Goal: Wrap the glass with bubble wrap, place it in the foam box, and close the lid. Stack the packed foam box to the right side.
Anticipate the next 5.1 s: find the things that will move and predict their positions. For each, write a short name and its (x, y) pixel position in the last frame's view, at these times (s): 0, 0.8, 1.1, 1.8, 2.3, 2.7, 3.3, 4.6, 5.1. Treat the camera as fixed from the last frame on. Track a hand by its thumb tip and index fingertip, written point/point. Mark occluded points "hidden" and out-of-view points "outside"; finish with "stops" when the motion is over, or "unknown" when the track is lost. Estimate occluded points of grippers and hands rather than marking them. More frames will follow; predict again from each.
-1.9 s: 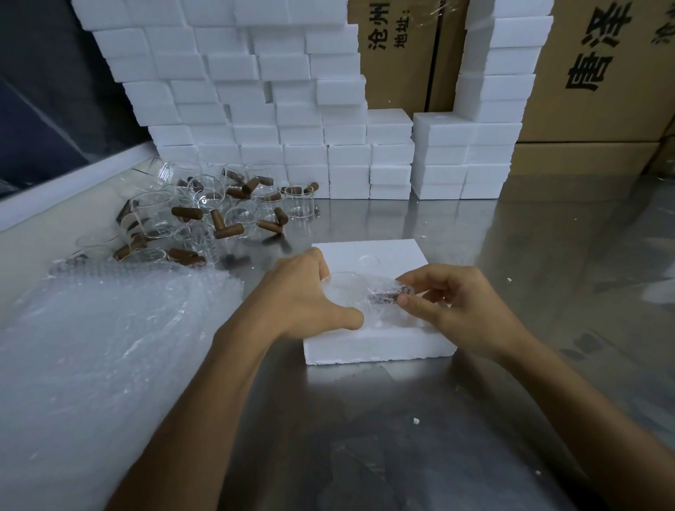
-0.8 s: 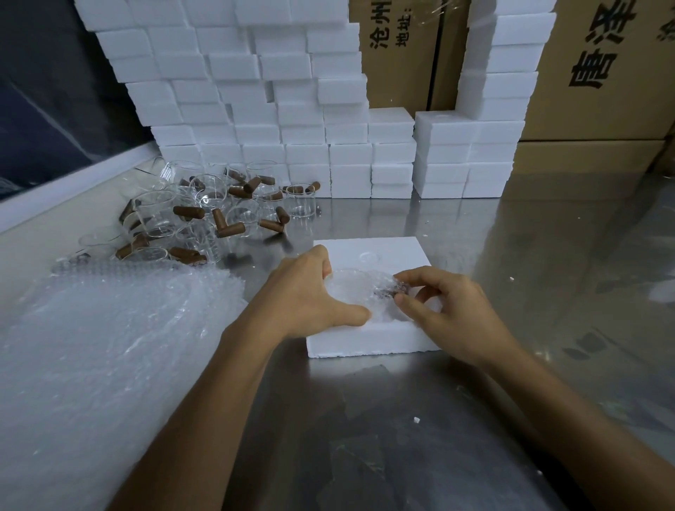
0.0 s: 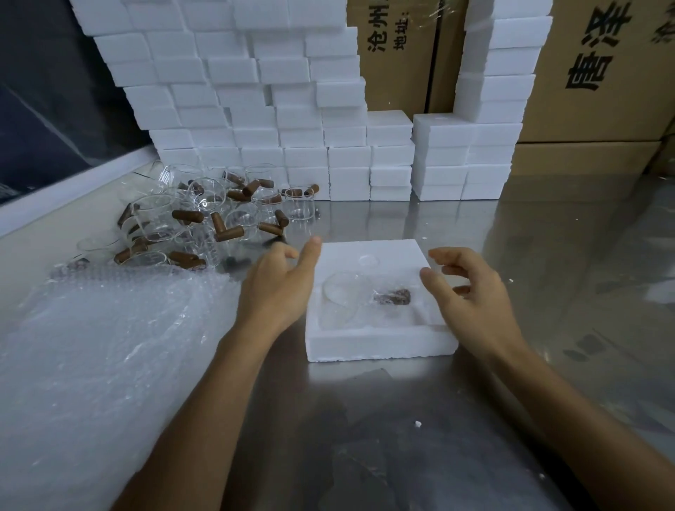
white foam box base: (381, 332) (381, 332) (381, 332) (384, 343) (382, 340) (380, 341) (384, 323) (447, 104) (446, 108)
white foam box lid: (369, 258) (385, 262) (384, 286) (381, 288) (382, 288) (379, 287) (391, 274) (450, 82) (450, 85)
left hand: (315, 232)/(305, 257) (296, 212)/(303, 259) (321, 246)/(298, 287) (317, 254)/(302, 284) (320, 249)/(297, 289) (316, 251)/(291, 285) (347, 253)/(346, 267) (369, 291)/(352, 297) unknown
right hand: (426, 269)/(428, 253) (465, 246)/(454, 255) (449, 274)/(454, 275) (429, 270)/(423, 239) (438, 274)/(423, 245) (427, 269)/(425, 235) (438, 267)/(439, 235) (459, 76)/(459, 110) unknown

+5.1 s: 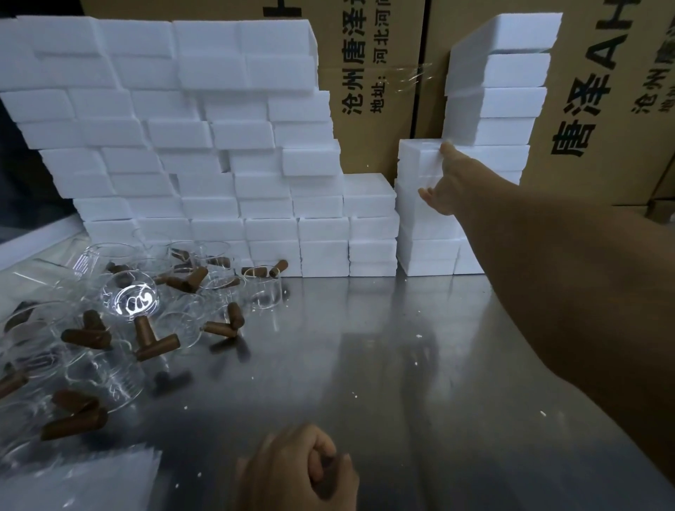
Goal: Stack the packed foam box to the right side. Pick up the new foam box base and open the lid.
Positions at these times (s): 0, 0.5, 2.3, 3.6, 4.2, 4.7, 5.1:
white foam box base: (373, 227) (373, 227) (370, 224) outside stops
white foam box lid: (369, 195) (369, 195) (372, 194) (374, 429) (375, 425) (339, 410) (327, 408)

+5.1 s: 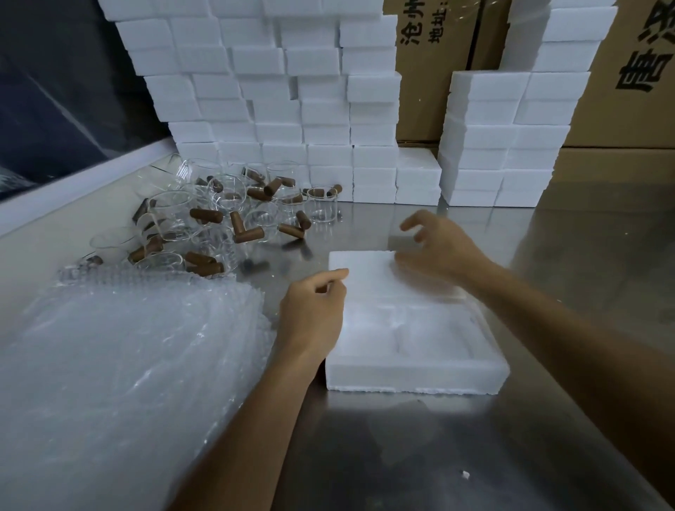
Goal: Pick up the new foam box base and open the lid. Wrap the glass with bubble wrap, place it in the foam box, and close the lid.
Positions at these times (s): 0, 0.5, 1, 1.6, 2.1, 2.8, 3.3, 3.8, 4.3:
glass cup with wooden handle: (322, 205) (320, 207) (336, 196) (386, 265) (400, 260) (406, 274) (439, 263) (437, 265) (471, 256)
clear bubble wrap bag: (137, 374) (137, 374) (137, 374) (137, 374) (137, 374) (137, 374) (137, 374) (178, 295) (336, 287)
left hand: (331, 281)/(344, 264) (350, 276)/(345, 263) (343, 271)/(345, 262) (391, 283)/(393, 208) (416, 289)/(383, 211) (410, 301)/(392, 226) (315, 270)/(276, 233) (354, 263)/(355, 242) (355, 273)/(348, 247)
right hand: (396, 255)/(402, 227) (321, 219)/(326, 189) (322, 203)/(331, 202) (376, 267)/(392, 261) (415, 299)/(439, 218) (416, 312)/(439, 247) (443, 306)/(476, 243) (440, 306)/(478, 244) (454, 299)/(516, 255)

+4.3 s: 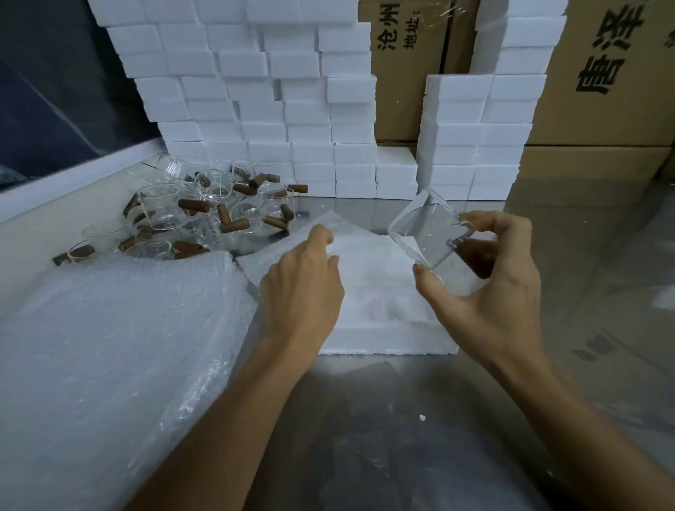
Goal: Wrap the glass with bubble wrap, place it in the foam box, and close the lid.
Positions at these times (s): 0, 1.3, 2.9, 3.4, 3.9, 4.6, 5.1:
glass cup with wooden handle: (428, 229) (420, 241) hidden (391, 263) (375, 251) (403, 265) (387, 278)
clear bubble wrap bag: (316, 269) (363, 223) (404, 263) (422, 284) (405, 251) (450, 195) (427, 223)
left hand: (331, 251)/(324, 228) (344, 271)/(373, 209) (352, 217)/(350, 220) (403, 263)/(390, 242) (389, 228)/(383, 221) (439, 238)/(411, 218) (376, 215)/(387, 224)
right hand: (416, 267)/(466, 226) (453, 233)/(400, 234) unknown

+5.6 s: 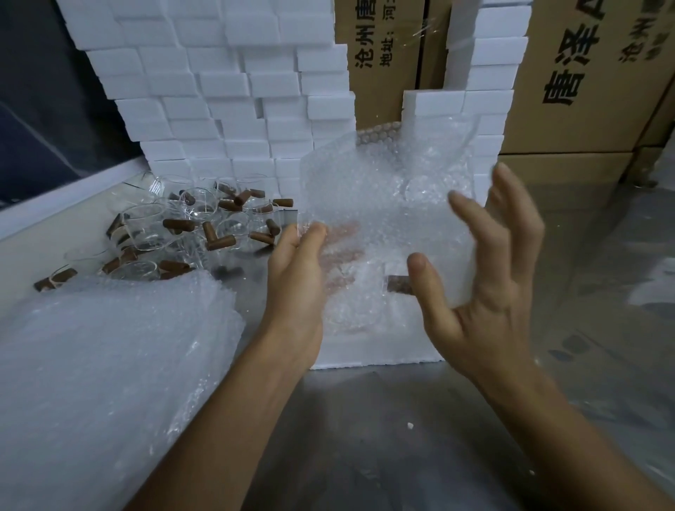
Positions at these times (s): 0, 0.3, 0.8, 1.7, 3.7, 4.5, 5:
glass cup with wooden handle: (359, 292) (371, 292) (372, 297) (399, 290) (371, 299) (387, 284) (395, 288)
clear bubble wrap bag: (385, 221) (369, 245) (370, 269) (406, 279) (372, 299) (392, 281) (396, 286)
left hand: (324, 224)/(341, 215) (333, 226)/(351, 213) (337, 227)/(351, 218) (447, 315)/(412, 293) (409, 314)/(382, 262) (358, 262)/(385, 257) (391, 281)/(387, 257)
right hand: (413, 251)/(450, 198) (418, 253)/(402, 233) (421, 253)/(460, 312) (462, 239)/(458, 295) (363, 305)/(360, 322) (393, 291)/(393, 261) (407, 274)/(391, 283)

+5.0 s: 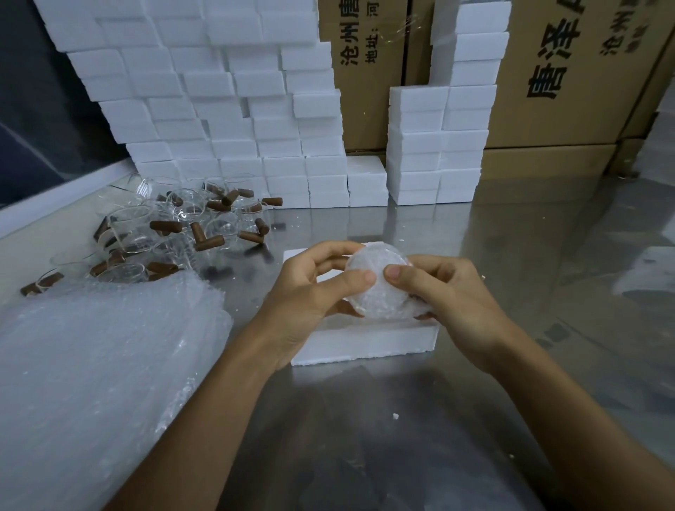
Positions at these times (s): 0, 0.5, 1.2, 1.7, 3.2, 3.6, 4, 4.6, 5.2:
white foam box lid: (316, 257) (316, 257) (316, 257) (316, 257) (316, 257) (316, 257) (316, 257) (316, 257) (350, 245)
glass cup with wooden handle: (378, 282) (372, 259) (368, 262) (340, 284) (342, 299) (342, 299) (342, 299) (336, 298) (336, 298)
clear bubble wrap bag: (379, 280) (377, 259) (374, 261) (345, 281) (347, 299) stops
left hand: (372, 275)/(370, 252) (367, 286)/(353, 223) (372, 297)/(350, 240) (348, 301)/(334, 252) (350, 311)/(327, 267) (351, 314)/(329, 267) (347, 311)/(329, 264) (287, 241)/(307, 258) (268, 221)/(277, 230)
right hand: (387, 268)/(374, 278) (409, 259)/(399, 236) (413, 250)/(411, 232) (379, 272)/(382, 245) (384, 299)/(386, 284) (389, 298)/(387, 303) (389, 296)/(385, 301) (396, 263)/(399, 253) (443, 233)/(424, 227)

